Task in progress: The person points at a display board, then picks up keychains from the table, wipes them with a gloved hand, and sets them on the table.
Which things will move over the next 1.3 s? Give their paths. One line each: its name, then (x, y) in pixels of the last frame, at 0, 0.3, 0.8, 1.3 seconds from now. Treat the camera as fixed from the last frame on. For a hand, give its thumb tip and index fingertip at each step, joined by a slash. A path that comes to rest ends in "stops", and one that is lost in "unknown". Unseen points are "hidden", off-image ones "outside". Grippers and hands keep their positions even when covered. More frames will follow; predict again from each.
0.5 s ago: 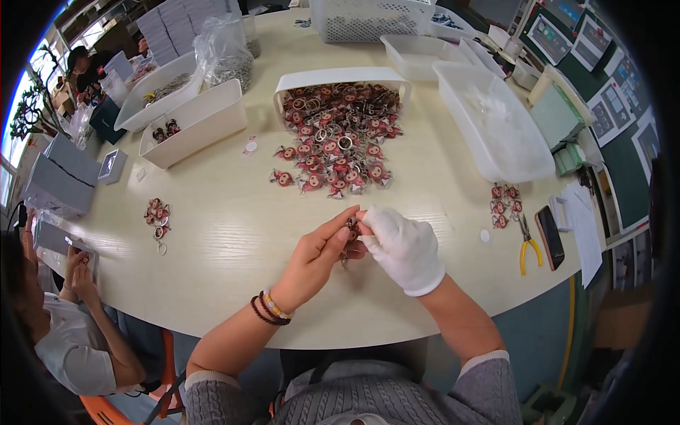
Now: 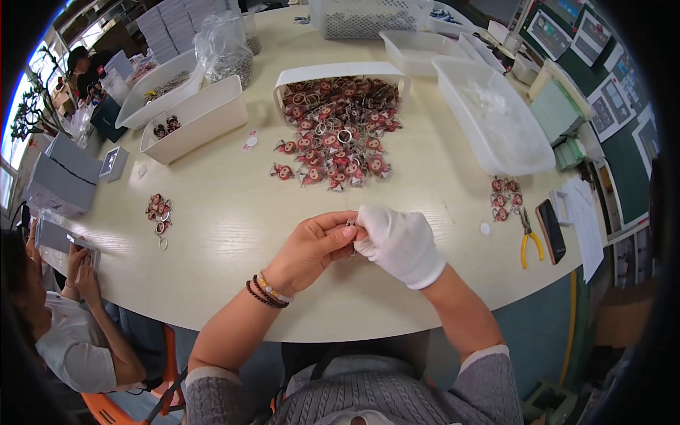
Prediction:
red cartoon charm keychain: (351, 228) (321, 218) (280, 204) (176, 188)
small clear plastic wrapper: (354, 225) (390, 258) (502, 182) hidden
left hand: (348, 225)/(360, 214) (304, 203)/(325, 186) (252, 193)/(277, 167) (184, 189)/(177, 174)
right hand: (362, 234)/(367, 222) (376, 275)/(373, 264) (480, 193)/(483, 189) (513, 103)/(517, 104)

